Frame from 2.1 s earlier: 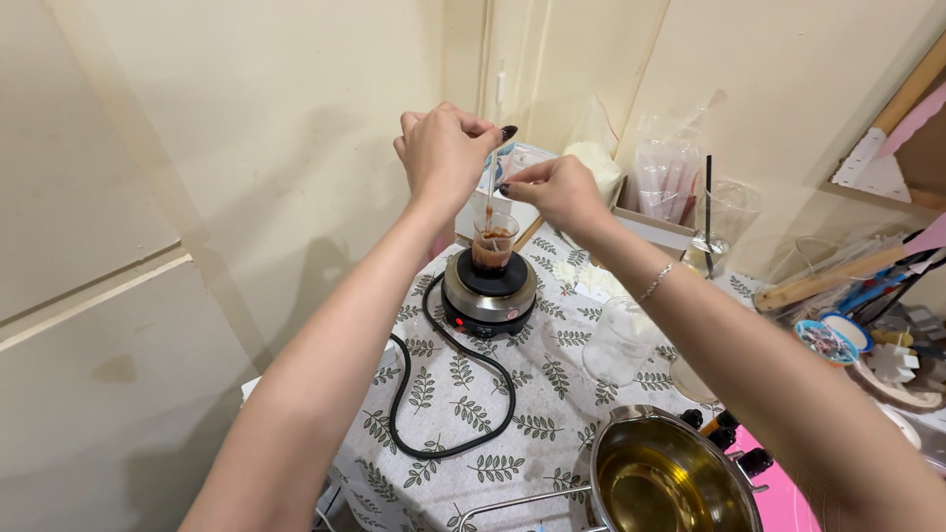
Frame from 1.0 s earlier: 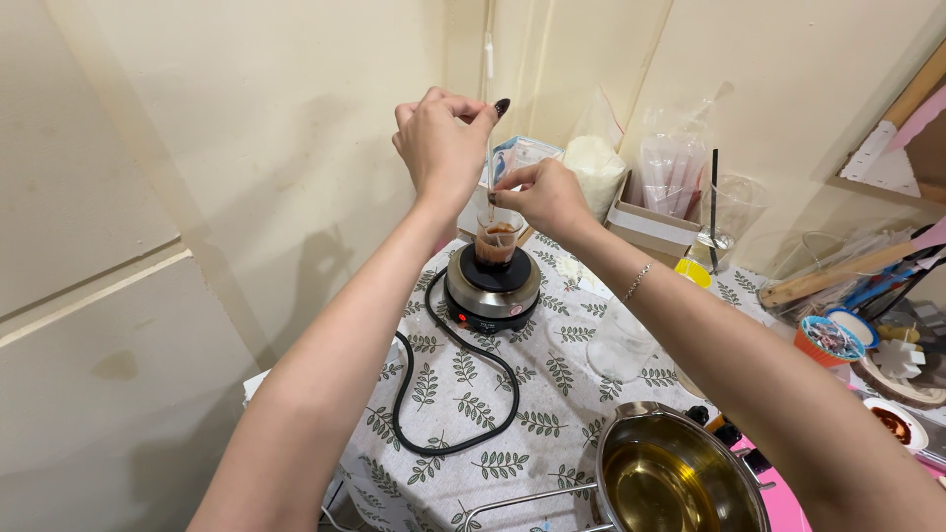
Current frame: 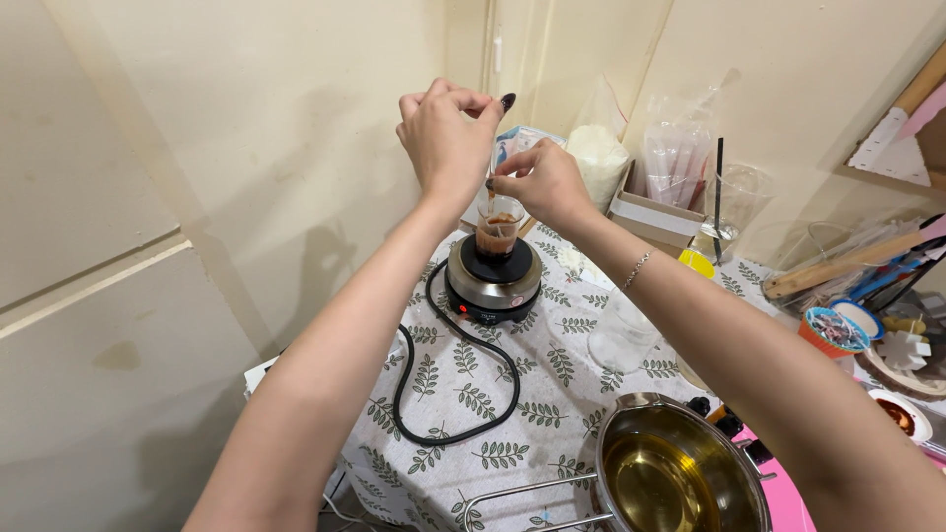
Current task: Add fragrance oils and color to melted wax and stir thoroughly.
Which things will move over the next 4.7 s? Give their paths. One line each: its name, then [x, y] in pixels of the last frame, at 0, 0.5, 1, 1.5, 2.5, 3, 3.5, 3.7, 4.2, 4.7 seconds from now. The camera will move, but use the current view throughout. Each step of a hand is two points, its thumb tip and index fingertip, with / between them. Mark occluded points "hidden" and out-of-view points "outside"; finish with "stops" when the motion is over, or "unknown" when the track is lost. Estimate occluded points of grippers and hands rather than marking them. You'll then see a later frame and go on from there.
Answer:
left hand: [498, 105]/[489, 115] [495, 103]/[488, 113] [501, 109]/[495, 114] [506, 104]/[505, 102] [509, 104]/[508, 102] [509, 103]/[509, 97] [500, 96]/[493, 95] [492, 90]/[485, 91] [493, 94]/[486, 98] [497, 96]/[489, 105]

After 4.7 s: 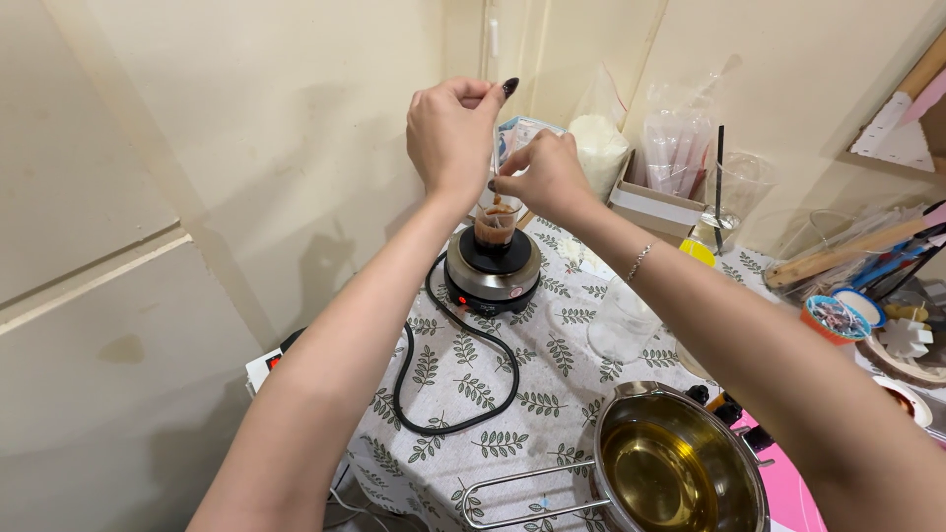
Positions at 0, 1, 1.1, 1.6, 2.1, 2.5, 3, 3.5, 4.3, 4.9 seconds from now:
clear glass stirring rod: [495, 111] [494, 111] [492, 111] [488, 114] [491, 114] [489, 111] [487, 113] [487, 115] [510, 132] [514, 157]
left hand: [498, 86]/[490, 96] [498, 85]/[489, 99] [497, 85]/[487, 98] [492, 86]/[481, 103] [495, 88]/[482, 103] [493, 83]/[481, 100] [492, 84]/[480, 102] [491, 86]/[480, 101] [515, 145]/[502, 149] [505, 227]/[474, 183]
right hand: [499, 189]/[506, 179] [504, 191]/[507, 183] [504, 195]/[507, 188] [498, 195]/[502, 184] [513, 192]/[516, 181] [502, 193]/[507, 182] [511, 191]/[517, 179] [507, 197]/[511, 190] [503, 83]/[510, 90] [511, 98]/[512, 119]

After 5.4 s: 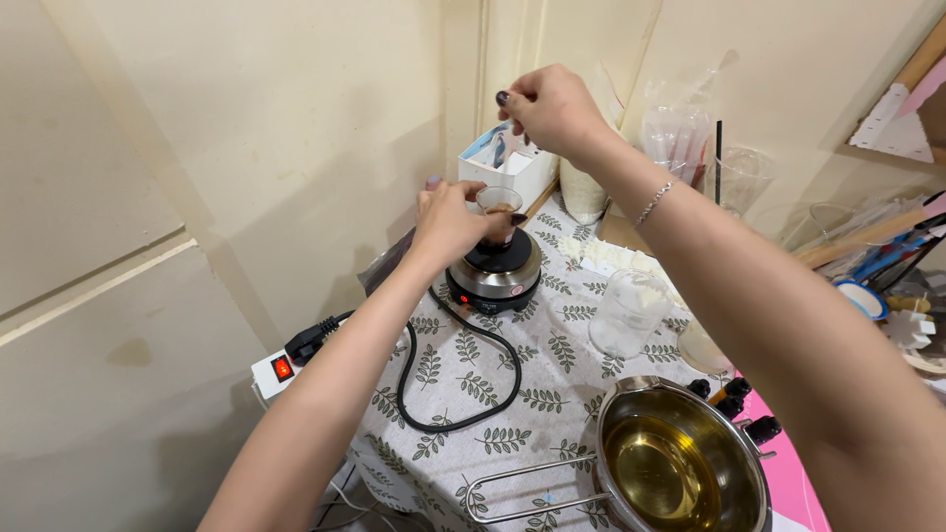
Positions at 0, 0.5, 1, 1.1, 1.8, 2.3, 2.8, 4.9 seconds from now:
small plastic beaker of brown wax: [498, 216] [499, 218] [498, 219] [498, 219] [499, 220] [499, 220] [499, 218] [698, 406]
left hand: [511, 225]/[481, 190] [511, 227]/[483, 194] [514, 219]/[484, 194] [513, 220]/[484, 194] [513, 222]/[484, 199] [514, 222]/[485, 197] [513, 223]/[485, 198] outside/[742, 390]

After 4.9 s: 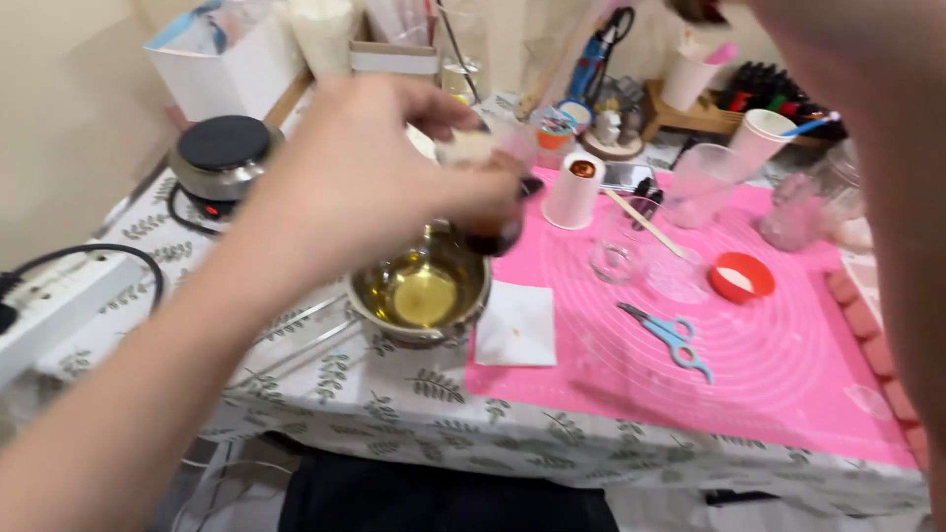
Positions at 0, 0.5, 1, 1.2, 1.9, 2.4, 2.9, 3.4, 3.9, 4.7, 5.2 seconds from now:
clear glass stirring rod: hidden [731, 335] [688, 346] [675, 331] [649, 308] [638, 317] [643, 316] [628, 305] [628, 305] [635, 308] hidden
small plastic beaker of brown wax: [485, 199] [602, 330] [599, 350] [590, 355] stops
steel melting pot with wire handle: [418, 281] [418, 281] [418, 281] [418, 281] [486, 305] [498, 303] [363, 216] [328, 109] [320, 114] [335, 111] [335, 111]
left hand: [506, 187]/[454, 128] [665, 399]/[607, 325] [632, 392]/[593, 343] [615, 373]/[584, 299] [377, 365]/[354, 342] [419, 367]/[396, 334] [282, 277]/[241, 260] [271, 147]/[236, 148] [275, 151]/[240, 152] [616, 356]/[573, 283] [610, 347]/[572, 285]

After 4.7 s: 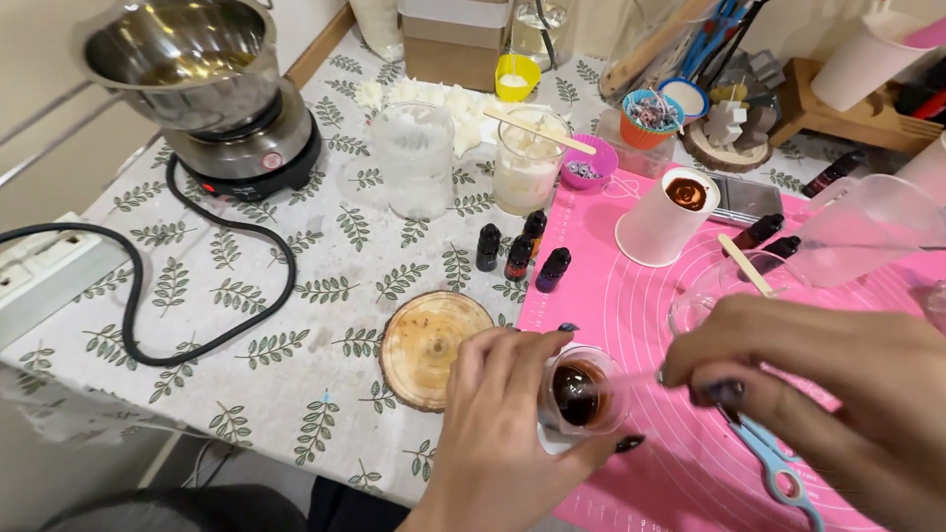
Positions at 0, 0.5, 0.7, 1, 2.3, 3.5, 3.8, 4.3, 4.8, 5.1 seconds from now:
clear glass stirring rod: [650, 380] hidden hidden hidden hidden [571, 372] [581, 379] [557, 408] [534, 436] [519, 454]
small plastic beaker of brown wax: [579, 393] [577, 391] [565, 385] [520, 378] [472, 379] [487, 371] [490, 368] [492, 369] [488, 370] [485, 375]
left hand: [620, 442]/[562, 334] [611, 426]/[560, 338] [592, 421]/[547, 336] [536, 425]/[485, 344] [469, 425]/[423, 341] [475, 422]/[424, 349] [478, 421]/[427, 348] [481, 409]/[421, 348] stops

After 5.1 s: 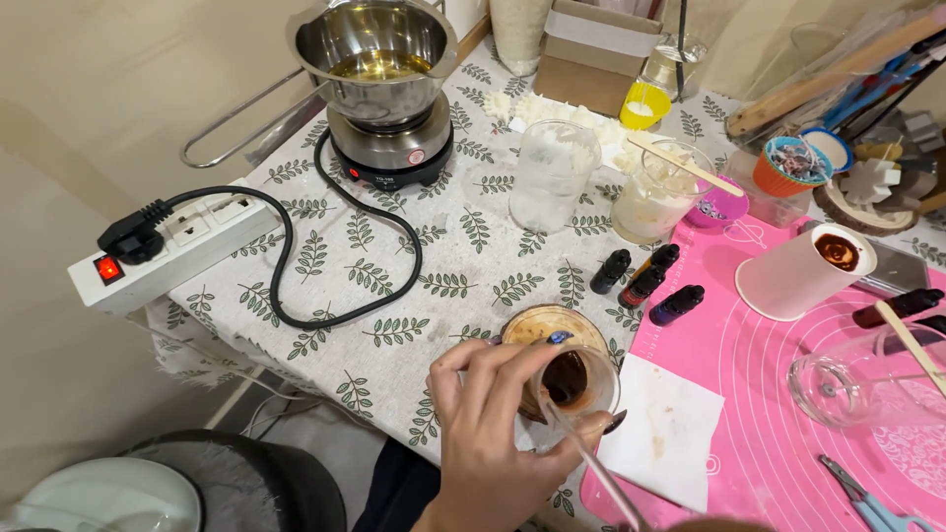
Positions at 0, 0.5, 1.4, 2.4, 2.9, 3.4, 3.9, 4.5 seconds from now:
clear glass stirring rod: [599, 473] [623, 386] [665, 389] [650, 406] [612, 376] [647, 330] stops
small plastic beaker of brown wax: [571, 387] [577, 388] [575, 389] [571, 391] [568, 383] [581, 372] [593, 383] [586, 390]
left hand: [601, 419]/[549, 349] [590, 424]/[558, 344] [595, 423]/[555, 344] [590, 428]/[558, 346] [590, 416]/[557, 334] [570, 400]/[562, 307] [566, 399]/[546, 294] [567, 404]/[535, 298]
right hand: [723, 470]/[730, 474] [673, 388]/[667, 353] [761, 408]/[730, 404] [729, 424]/[705, 408] [667, 362]/[654, 339] [671, 260]/[658, 275] [667, 265]/[658, 279] [676, 255]/[659, 272]

